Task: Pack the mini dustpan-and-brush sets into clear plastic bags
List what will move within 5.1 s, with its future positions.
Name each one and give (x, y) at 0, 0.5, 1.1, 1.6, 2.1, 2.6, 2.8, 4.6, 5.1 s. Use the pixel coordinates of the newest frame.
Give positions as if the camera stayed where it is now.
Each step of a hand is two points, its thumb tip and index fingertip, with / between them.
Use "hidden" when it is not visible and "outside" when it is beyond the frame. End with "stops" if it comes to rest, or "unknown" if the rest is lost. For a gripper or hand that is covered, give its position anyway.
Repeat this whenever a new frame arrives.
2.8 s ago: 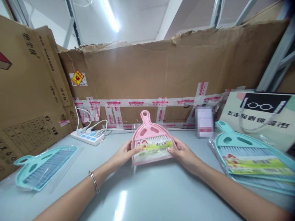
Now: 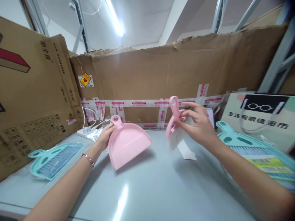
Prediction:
small pink dustpan: (128, 143) (119, 151) (124, 133) (120, 139) (126, 138) (114, 146) stops
small pink brush: (174, 124) (156, 138) (153, 149) (155, 145) (158, 151) stops
teal dustpan: (256, 157) (256, 157) (256, 157) (256, 157) (251, 159) (211, 133) (152, 145) (157, 130) (146, 139)
teal brush with blue bristles: (240, 144) (240, 144) (240, 144) (240, 144) (239, 145) (206, 123) (148, 134) (153, 126) (143, 136)
printed paper label: (265, 164) (265, 164) (265, 164) (265, 164) (250, 165) (213, 145) (155, 152) hidden hidden
clear plastic bag: (257, 160) (257, 160) (257, 160) (257, 160) (251, 163) (213, 143) (157, 156) (97, 124) (98, 130)
left hand: (119, 126)/(120, 124) (117, 131)/(115, 132) (115, 131)/(113, 128) (117, 157)/(115, 156) (127, 138)/(124, 134) (136, 135)/(137, 133) (140, 137)/(140, 135) (92, 120)/(80, 116) (133, 135)/(133, 127)
right hand: (175, 119)/(180, 120) (155, 137)/(154, 136) (159, 148)/(158, 152) (165, 155)/(155, 152) (258, 153)/(278, 156) (238, 125)/(244, 127) (166, 125)/(168, 127) (167, 133)/(173, 136) (163, 129)/(164, 128)

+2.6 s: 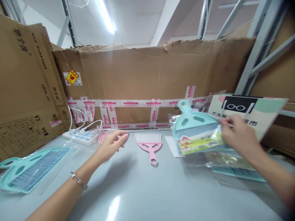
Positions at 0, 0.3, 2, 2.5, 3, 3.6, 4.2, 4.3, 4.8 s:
teal dustpan: (198, 133) (144, 146) (149, 131) (138, 141) (114, 127) (118, 135) stops
teal brush with blue bristles: (194, 123) (139, 135) (145, 127) (132, 137) (146, 124) (146, 142) stops
printed paper label: (201, 143) (147, 153) hidden hidden (174, 142) stops
clear plastic bag: (200, 141) (149, 158) (86, 126) (86, 132) (86, 132) hidden hidden hidden hidden
teal dustpan: (237, 168) (237, 168) (237, 168) (237, 168) (237, 168) (237, 168) (227, 153) (221, 147) (140, 140)
teal brush with blue bristles: hidden (219, 147) (219, 147) (219, 147) (219, 147) (219, 147) (220, 142) (213, 135) (135, 131)
printed paper label: (230, 160) (230, 160) (230, 160) (230, 160) (230, 160) (230, 160) (226, 153) (219, 146) (139, 137)
clear plastic bag: (237, 170) (237, 170) (237, 170) (237, 170) (237, 170) (237, 170) (228, 159) (222, 154) (143, 146)
left hand: (129, 137)/(129, 134) (132, 139)/(132, 136) (80, 121)/(66, 117) (125, 137)/(125, 128) (109, 127)/(103, 124) (104, 132)/(111, 130) (112, 130)/(117, 130) (115, 129)/(119, 128) (127, 133)/(125, 129)
right hand: (220, 124)/(225, 126) (157, 125)/(160, 128) (158, 134)/(165, 136) (155, 130)/(156, 128) (152, 129)/(150, 129) (205, 136)/(205, 136) (242, 136)/(243, 136) (234, 129)/(234, 126) (154, 122)/(155, 122)

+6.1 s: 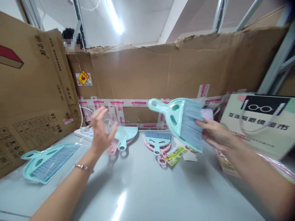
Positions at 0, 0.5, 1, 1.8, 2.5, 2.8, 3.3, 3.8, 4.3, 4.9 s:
teal dustpan: hidden (156, 145) (126, 132) (123, 132) stops
teal brush with blue bristles: hidden (149, 138) (153, 139) (160, 141) stops
clear plastic bag: (102, 125) (95, 121) (95, 121) hidden hidden hidden hidden hidden hidden hidden
large pink dustpan: (230, 163) (230, 163) (230, 163) (202, 162) (165, 161) (146, 140) (153, 138) (186, 122) (153, 138) (141, 126)
large pink brush: (241, 153) (241, 153) (241, 153) (203, 149) (156, 144) (138, 132) (146, 131) (177, 118) (148, 134) (174, 123)
printed paper label: (257, 171) (257, 171) (257, 171) (210, 168) (171, 166) (154, 144) (161, 141) (194, 124) (176, 131) (200, 152)
clear plastic bag: (254, 167) (254, 167) (254, 167) (214, 170) (176, 174) (149, 144) (153, 140) (107, 120) hidden hidden
left hand: (116, 124)/(108, 111) (144, 147)/(144, 132) (120, 133)/(121, 131) (121, 130)/(126, 128) (144, 138)/(145, 136) (134, 132)/(133, 131) (138, 135)/(132, 138) (100, 120)/(91, 117) (138, 136)/(135, 126) (131, 130)/(125, 123)

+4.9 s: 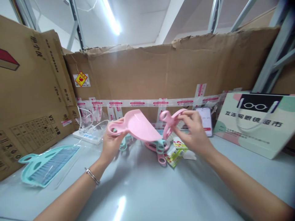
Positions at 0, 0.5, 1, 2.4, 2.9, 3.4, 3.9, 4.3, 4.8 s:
large pink dustpan: (139, 127) (128, 143) (132, 156) (149, 174) (153, 172) (152, 172) (152, 174) (160, 191) (156, 204)
large pink brush: (171, 123) (183, 130) (182, 123) (154, 157) (151, 154) (150, 154) (150, 155) (156, 168) (153, 175)
left hand: (130, 131)/(124, 124) (114, 121)/(117, 121) (128, 132)/(129, 124) (145, 140)/(148, 134) (146, 141)/(150, 140) (144, 140)/(148, 142) (144, 140)/(146, 145) (149, 144)/(151, 148) (147, 148)/(148, 152)
right hand: (170, 127)/(170, 124) (183, 125)/(186, 125) (188, 125)/(188, 122) (162, 142)/(162, 142) (159, 142)/(161, 145) (156, 140)/(159, 143) (147, 138)/(146, 138) (156, 140)/(153, 144) (154, 144)/(151, 147)

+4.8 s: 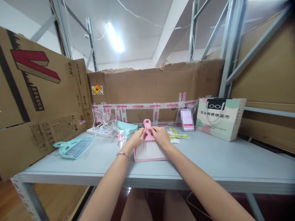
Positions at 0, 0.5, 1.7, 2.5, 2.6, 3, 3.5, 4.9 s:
large pink dustpan: (150, 149) (153, 149) (153, 145) (147, 131) (148, 130) (146, 126) (159, 126) (153, 138)
large pink brush: (149, 138) (151, 138) (152, 135) (145, 124) (145, 122) (141, 118) (154, 118) (149, 129)
printed paper label: (180, 136) (180, 136) (175, 135) (149, 134) (150, 132) (149, 127) (160, 129) (155, 137)
clear plastic bag: (122, 136) (122, 136) (122, 136) (122, 136) (122, 136) (122, 136) (122, 136) (142, 121)
left hand: (146, 130)/(147, 134) (146, 130)/(147, 134) (148, 133)/(147, 136) (140, 122)/(141, 124) (144, 125)/(142, 122) (143, 126)/(138, 119) (146, 130)/(140, 120) (145, 127)/(146, 129)
right hand: (151, 128)/(149, 131) (153, 125)/(152, 131) (180, 135)/(184, 134) (153, 130)/(157, 130) (153, 130)/(158, 130) (160, 125)/(169, 125) (158, 127)/(159, 125) (152, 134)/(152, 131)

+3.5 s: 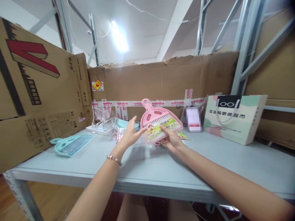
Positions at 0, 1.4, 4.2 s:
large pink dustpan: (160, 125) (153, 138) (157, 132)
large pink brush: (156, 116) (149, 128) (155, 125)
printed paper label: (162, 128) (156, 137) (157, 129)
clear plastic bag: (120, 134) (142, 120) (156, 130)
left hand: (145, 128)/(139, 118) (145, 126)/(145, 127) (151, 133)/(150, 134)
right hand: (160, 126)/(161, 123) (153, 134)/(153, 131) unknown

